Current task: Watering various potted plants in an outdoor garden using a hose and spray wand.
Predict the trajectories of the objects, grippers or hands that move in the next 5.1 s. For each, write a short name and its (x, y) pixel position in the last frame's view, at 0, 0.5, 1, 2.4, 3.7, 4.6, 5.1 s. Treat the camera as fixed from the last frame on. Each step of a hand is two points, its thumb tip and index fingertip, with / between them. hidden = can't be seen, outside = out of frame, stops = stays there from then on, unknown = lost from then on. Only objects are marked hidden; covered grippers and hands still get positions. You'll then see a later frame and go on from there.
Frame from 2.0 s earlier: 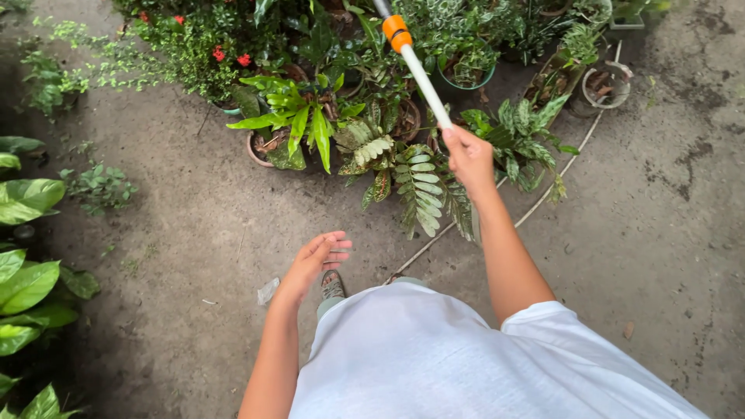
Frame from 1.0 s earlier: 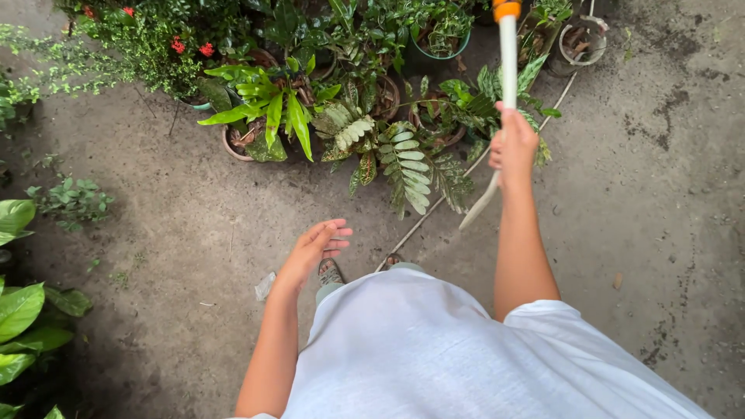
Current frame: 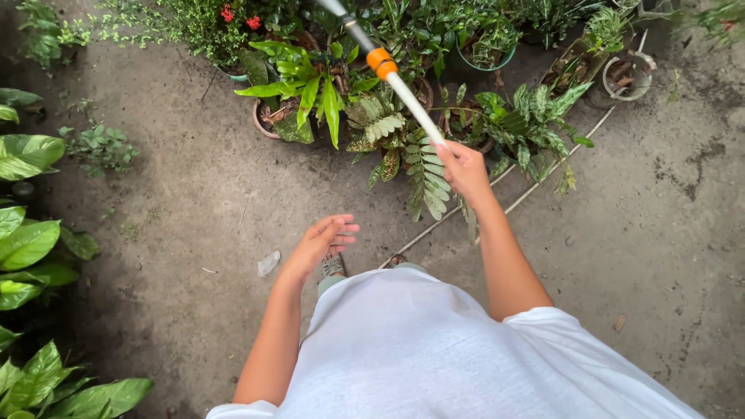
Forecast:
white hose with orange and black spray nozzle: (404, 93) (538, 96) (395, 113) (427, 148) (525, 229) (543, 205) (558, 186)
left hand: (339, 220)/(352, 218) (347, 221)/(357, 219) (344, 217)/(356, 216) (348, 233)/(359, 230) (344, 261)/(357, 262) stops
right hand: (437, 148)/(430, 144) (523, 146)/(514, 139) (430, 168)/(426, 160) (447, 201)/(439, 196) (522, 267)/(517, 272) (533, 249)/(528, 248) (548, 228)/(541, 225)

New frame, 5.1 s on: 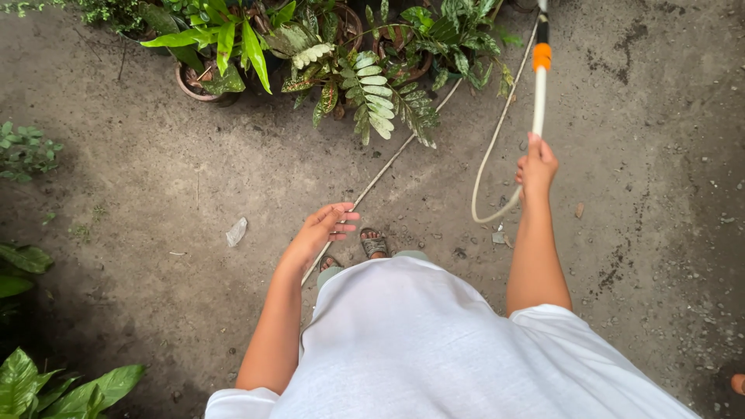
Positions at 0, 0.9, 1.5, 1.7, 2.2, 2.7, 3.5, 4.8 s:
white hose with orange and black spray nozzle: (540, 91) (550, 56) (554, 9) (543, 19) outside (534, 6) (382, 20) outside
left hand: (339, 209)/(352, 206) (339, 209)/(351, 206) (334, 209)/(347, 206) (334, 209)/(346, 206) (335, 209)/(348, 206) (328, 212)/(341, 208) (324, 214)/(337, 209) (321, 217)/(334, 213)
right hand: (535, 136)/(526, 135) (545, 100)/(533, 98) (551, 47)/(537, 42) (538, 66)/(525, 63) (529, 32)/(518, 26) (527, 54)/(518, 51) (418, 67)/(414, 61) (446, 42)/(434, 39)

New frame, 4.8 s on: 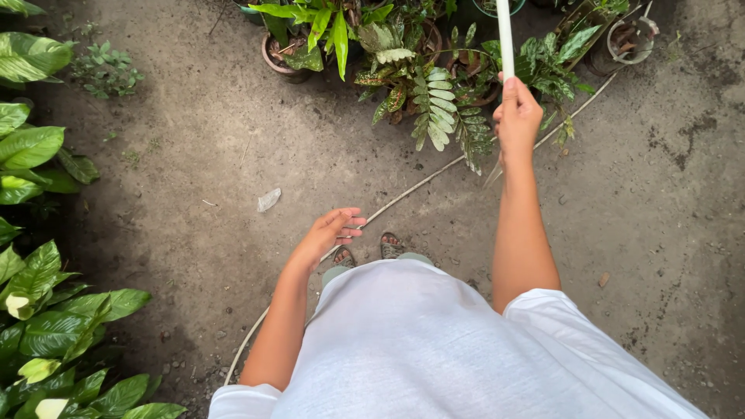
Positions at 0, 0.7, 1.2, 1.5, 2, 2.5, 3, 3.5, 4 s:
white hose with orange and black spray nozzle: (505, 37) (509, 36) (528, 29) (513, 29) (475, 33) (437, 33) (412, 36) (404, 63) (387, 72)
left hand: (346, 212)/(358, 213) (348, 212)/(361, 212) (345, 214)/(357, 213) (343, 214)/(355, 213) (342, 214)/(354, 213) (339, 213)/(352, 212) (335, 213)/(347, 212) (335, 212)/(348, 213) (339, 198)/(352, 198)
right hand: (511, 81)/(499, 76) (515, 75)/(504, 68) (531, 62)/(519, 56) (520, 66)/(507, 60) (488, 73)/(478, 67) (455, 74)/(446, 67) (435, 80)/(428, 75) (428, 108)/(425, 105) (419, 115)/(416, 112)

